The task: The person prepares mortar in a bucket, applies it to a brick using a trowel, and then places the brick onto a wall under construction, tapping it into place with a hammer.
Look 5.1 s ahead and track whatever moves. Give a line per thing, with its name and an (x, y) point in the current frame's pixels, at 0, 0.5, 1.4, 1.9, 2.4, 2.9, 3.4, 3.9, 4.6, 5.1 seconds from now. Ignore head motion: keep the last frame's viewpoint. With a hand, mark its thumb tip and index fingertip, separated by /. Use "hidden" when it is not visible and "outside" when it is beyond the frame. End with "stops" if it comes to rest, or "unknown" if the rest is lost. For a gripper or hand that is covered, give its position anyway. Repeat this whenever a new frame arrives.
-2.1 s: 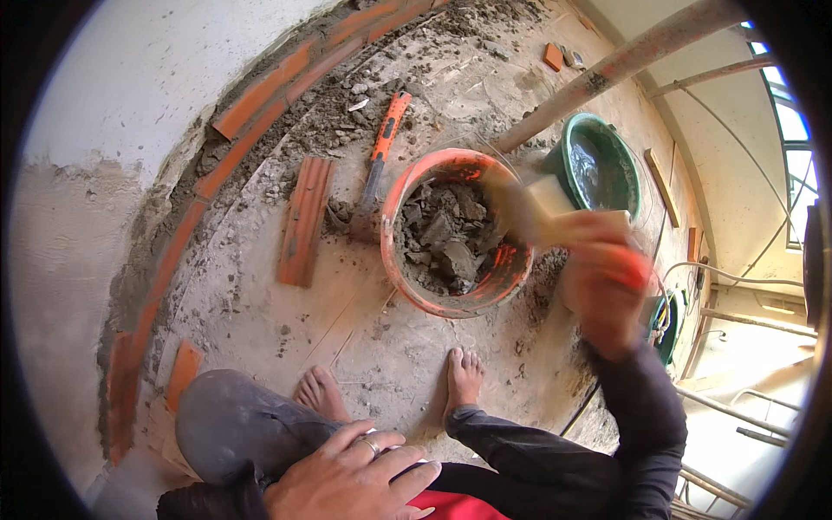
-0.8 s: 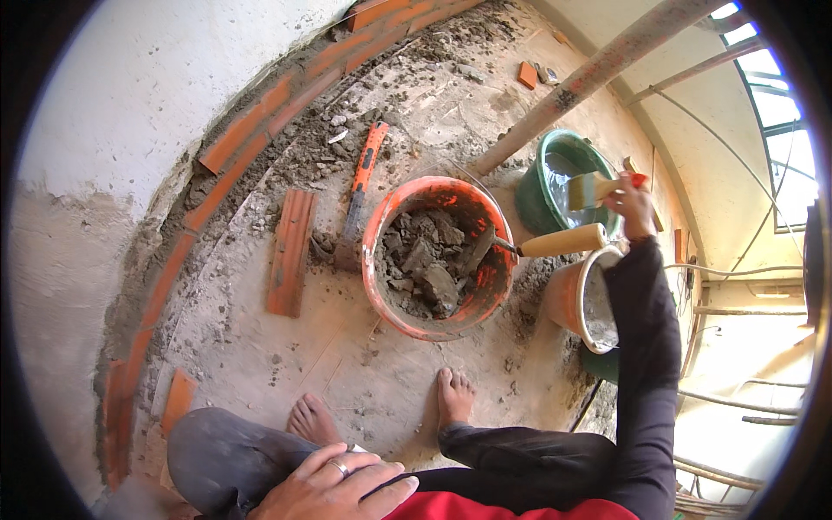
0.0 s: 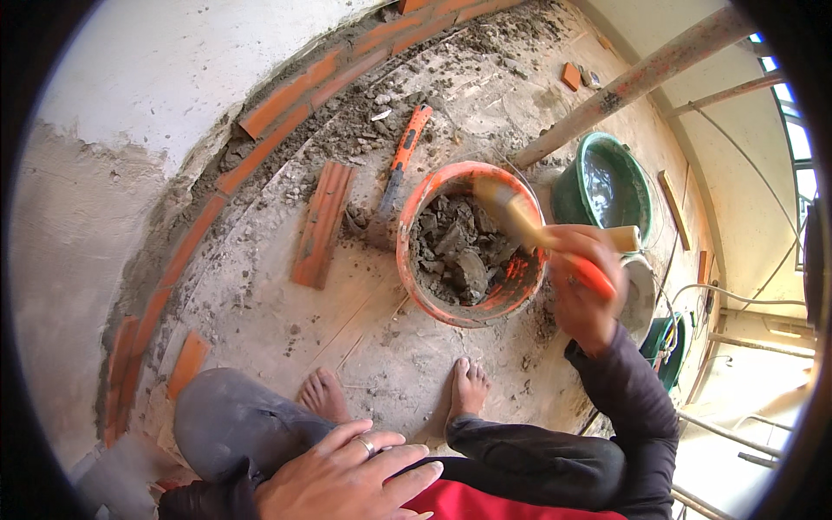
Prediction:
paintbrush with red-tipped wooden handle: (536, 234) (637, 184) (566, 206) (566, 206) (566, 206) hidden hidden hidden hidden hidden
steel trowel with wooden handle: (546, 240) (546, 240) (520, 274) (505, 266) (502, 269) (501, 269) (509, 262) (533, 253) (515, 289) (498, 314)
orange mortar bucket: (471, 243) (471, 243) (449, 261) (461, 260) (455, 259) (449, 259) (446, 257) (460, 255) stops
left hand: (422, 514)/(423, 465) outside/(423, 476) (423, 289)/(421, 297) (434, 306)/(433, 305) (433, 310)/(432, 308) (428, 307)/(428, 304) (426, 307)/(424, 307) (434, 284)/(433, 287) stops
right hand: (563, 252)/(568, 247) (651, 177)/(649, 174) (566, 317)/(572, 296) (528, 302)/(539, 290) (527, 309)/(537, 303) (530, 311)/(536, 299) (537, 308)/(545, 300) (570, 272)/(577, 270) (539, 320)/(545, 317) (513, 324)/(521, 342)

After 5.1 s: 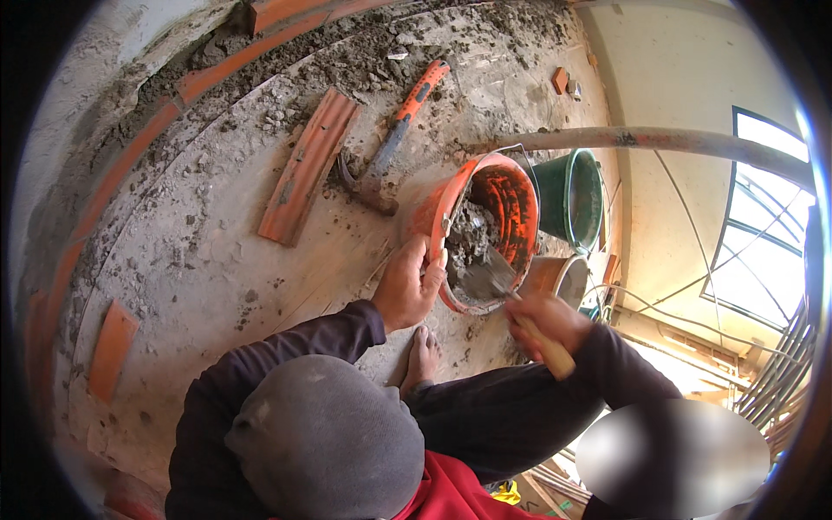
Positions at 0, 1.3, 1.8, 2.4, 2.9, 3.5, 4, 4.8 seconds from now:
steel trowel with wooden handle: (510, 299) (503, 240) (512, 219) (480, 222) (482, 189) (500, 240) (506, 242) (483, 272)
left hand: (441, 259)/(434, 260) (429, 260)/(418, 263) (436, 259)/(427, 260) (427, 257)/(418, 261) (433, 258)/(424, 258) (427, 259)/(422, 262) (419, 256)/(414, 259) (433, 265)/(427, 263)
right hand: (509, 307)/(516, 324) (533, 276)/(534, 273) (529, 253)/(530, 252) (502, 275)/(507, 276) (509, 230)/(510, 226) (522, 280)/(521, 274) (541, 292)/(536, 288) (491, 301)/(493, 296)

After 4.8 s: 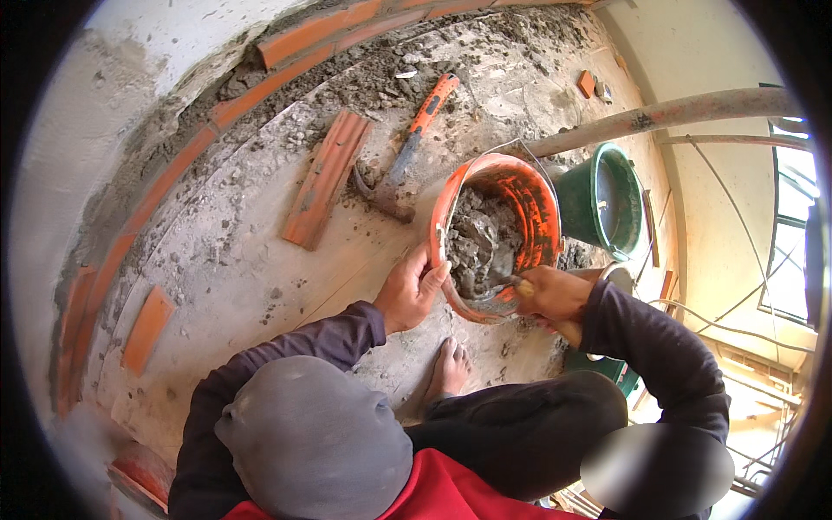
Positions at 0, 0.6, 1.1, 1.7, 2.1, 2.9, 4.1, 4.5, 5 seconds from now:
steel trowel with wooden handle: (510, 279) (544, 295) (530, 254) (518, 245) (523, 255) (559, 270) (589, 280) (565, 267) (559, 245)
orange mortar bucket: (493, 238) (498, 238) (503, 239) (498, 238) (498, 240) (480, 230) (461, 222) (466, 223) (478, 214)
left hand: (449, 267)/(447, 267) (447, 267)/(440, 270) (453, 262)/(447, 265) (441, 263)/(436, 267) (431, 261)/(431, 260) (405, 220)/(399, 219) (415, 160)/(410, 182) (411, 163)/(399, 185) (438, 157)/(432, 176)
right hand: (517, 310)/(521, 306) (581, 299)/(564, 315) (555, 290)/(557, 290) (540, 284)/(546, 284) (536, 294)/(542, 291) (566, 278)/(563, 261) (594, 273)/(569, 271) (568, 253)/(545, 267) (618, 245)/(586, 245)

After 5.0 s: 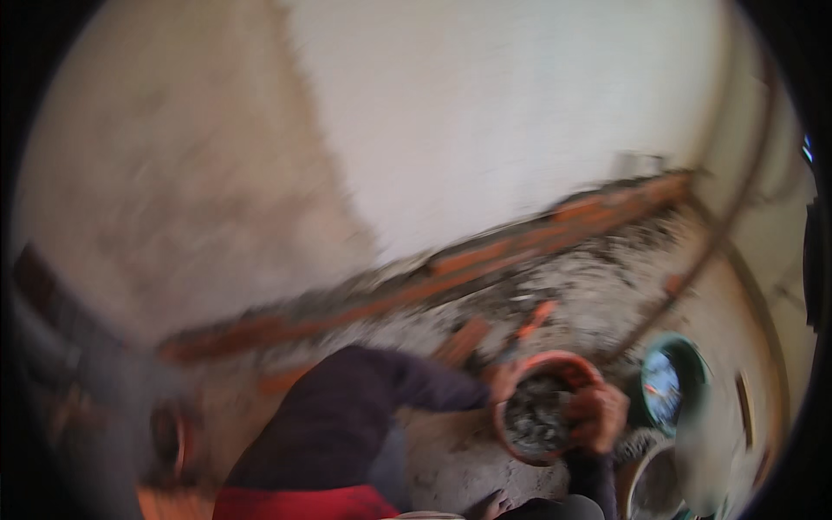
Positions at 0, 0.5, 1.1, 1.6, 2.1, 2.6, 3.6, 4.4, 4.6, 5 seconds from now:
steel trowel with wooden handle: (566, 403) (586, 419) (572, 397) (595, 417) (587, 370) (577, 396) (550, 409) (572, 410) (597, 403) (586, 412)
orange mortar bucket: (549, 407) (562, 423) (542, 418) (535, 413) (532, 404) (528, 397) (544, 417) stops
left hand: (525, 363)/(523, 378) (536, 381)/(526, 394) (516, 371)/(509, 388) (495, 360)/(491, 374) (495, 351)/(500, 348) (483, 365)/(485, 362) (518, 369)/(510, 386) stops
right hand: (609, 400)/(592, 406) (627, 419)/(612, 427) (602, 416)/(594, 421) (588, 407)/(580, 416) (578, 384)/(572, 376) (578, 396)/(576, 387) (596, 411)/(574, 424) (586, 417)/(572, 424) (642, 411)/(615, 420) (631, 413)/(606, 428)

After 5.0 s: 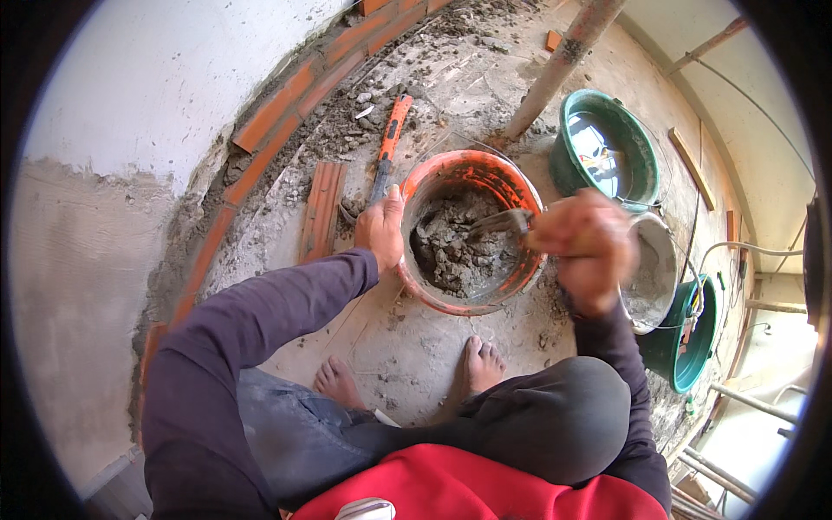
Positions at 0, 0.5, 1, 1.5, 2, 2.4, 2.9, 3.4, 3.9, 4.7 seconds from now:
steel trowel with wooden handle: (520, 221) (495, 210) (523, 205) (496, 222) (503, 239) (477, 247) (535, 206) (536, 243) (531, 245) (525, 290)
long grooved terracotta brick: (322, 213) (322, 213) (322, 213) (322, 213) (322, 213) (322, 213) (322, 213) (328, 213) (312, 228) (289, 226)
left hand: (394, 191)/(398, 215) (395, 189)/(402, 213) (393, 189)/(402, 213) (396, 188)/(404, 208) (395, 190)/(403, 211) (400, 190)/(404, 214) (353, 246)/(347, 248) (342, 257)/(304, 229) (304, 253)/(311, 242) (266, 273)/(305, 243)
right hand: (598, 206)/(564, 235) (568, 189)/(546, 213) (631, 189)/(593, 209) (582, 199)/(554, 225) (614, 209)/(582, 227) (514, 246)/(525, 254) (574, 233)/(585, 236) (563, 254)/(586, 255) (544, 275)/(571, 276) (538, 334)/(542, 316)

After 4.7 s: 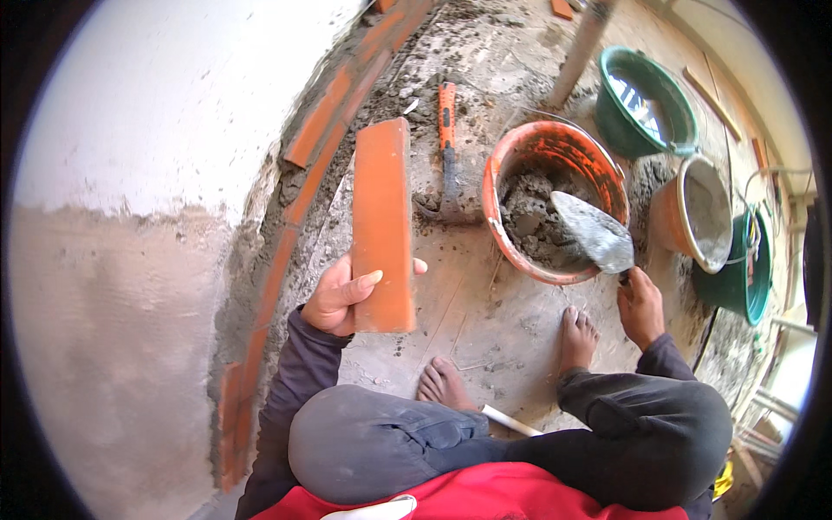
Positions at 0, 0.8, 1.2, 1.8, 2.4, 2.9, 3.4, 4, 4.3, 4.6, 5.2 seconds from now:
steel trowel with wooden handle: (608, 250) (586, 321) (592, 235) (593, 227) (631, 290) (584, 308) (594, 254) (633, 168) (627, 204) (640, 239) (616, 209)
long grooved terracotta brick: (383, 225) (552, 193) (559, 275) (551, 273) (475, 163) (521, 199) (544, 249) (391, 243) (445, 245) (479, 236) (470, 229)
left hand: (374, 279)/(402, 240) (537, 241)/(556, 230) (550, 313)/(549, 285) (539, 309)/(539, 280) (456, 168)/(513, 158) (500, 193)/(534, 202) (521, 246)/(541, 250) (357, 268)/(415, 237) (414, 264)/(462, 245) (456, 257)/(484, 230) (456, 249)/(478, 223)
right hand: (628, 291)/(629, 272) (600, 350)/(594, 331) (596, 290)/(600, 282) (598, 285)/(603, 280) (649, 305)/(647, 329) (605, 328)/(613, 303) (608, 303)/(614, 289) (659, 190)/(666, 190) (660, 207)/(667, 206) (664, 235)/(679, 228) (650, 226)/(663, 225)

